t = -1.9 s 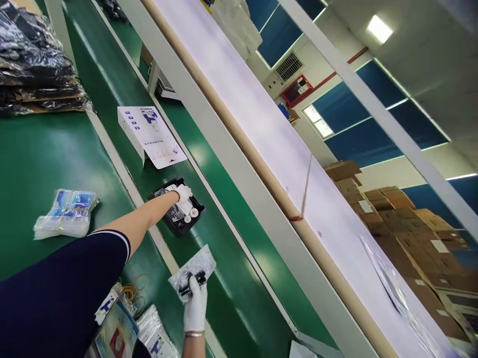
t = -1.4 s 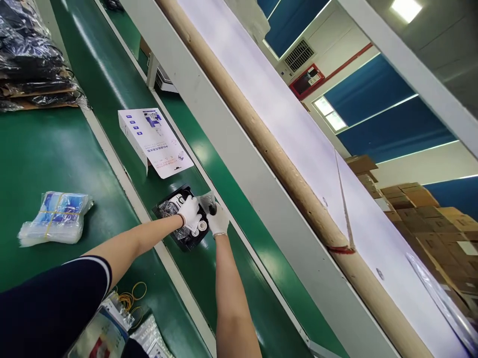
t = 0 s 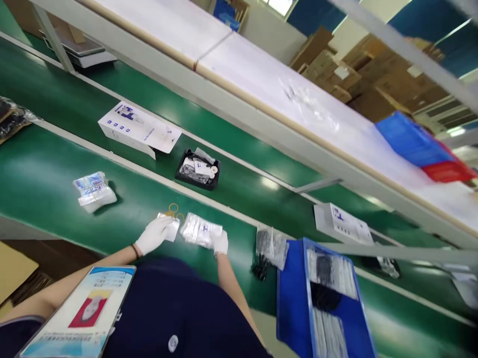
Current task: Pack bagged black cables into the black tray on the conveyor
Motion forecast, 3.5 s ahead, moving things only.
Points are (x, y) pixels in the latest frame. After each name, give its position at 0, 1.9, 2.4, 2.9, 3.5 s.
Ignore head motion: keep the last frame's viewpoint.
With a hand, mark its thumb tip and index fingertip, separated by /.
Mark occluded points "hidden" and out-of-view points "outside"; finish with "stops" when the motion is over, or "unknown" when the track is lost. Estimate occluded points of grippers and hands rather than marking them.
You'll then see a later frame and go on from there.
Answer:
black cable in bubble bag: hidden (264, 276) (266, 262) (274, 257) (271, 258)
bagged white leaflet: hidden (252, 287) (254, 281) (261, 280) (256, 276)
left hand: (167, 227)/(173, 222) (271, 268)/(264, 263) (274, 266)/(265, 259) (283, 272)/(268, 262) (277, 264)/(265, 256)
right hand: (211, 232)/(217, 231) (273, 301)/(275, 263) (274, 280)/(270, 266) (279, 265)/(282, 272) (279, 279)/(278, 267)

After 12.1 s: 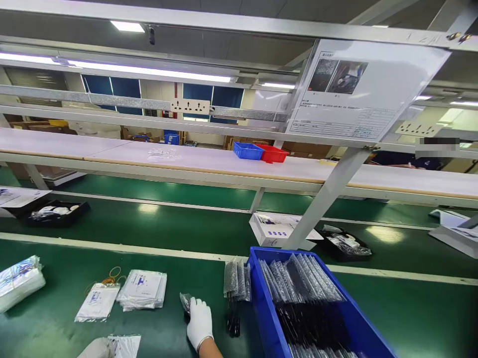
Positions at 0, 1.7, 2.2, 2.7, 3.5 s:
black cable in bubble bag: (187, 304) (184, 309) (201, 312) (203, 313) (207, 316)
right hand: (199, 318)/(193, 299) (196, 320)/(192, 301) (206, 335)/(208, 314) (206, 330)/(208, 321) (205, 325)/(207, 324)

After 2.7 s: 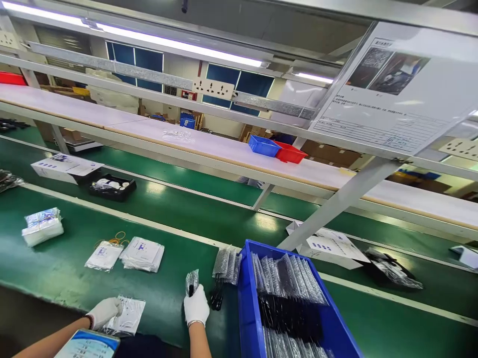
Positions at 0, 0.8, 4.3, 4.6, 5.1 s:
black cable in bubble bag: (192, 284) (194, 287) (183, 199) stops
bagged white leaflet: (127, 315) hidden (177, 205) stops
bagged white leaflet: hidden hidden (139, 244) (135, 255) (114, 260)
right hand: (192, 296)/(195, 290) (192, 293)/(194, 293) (160, 245)/(163, 248) (170, 248)/(173, 252) (206, 250)/(206, 254)

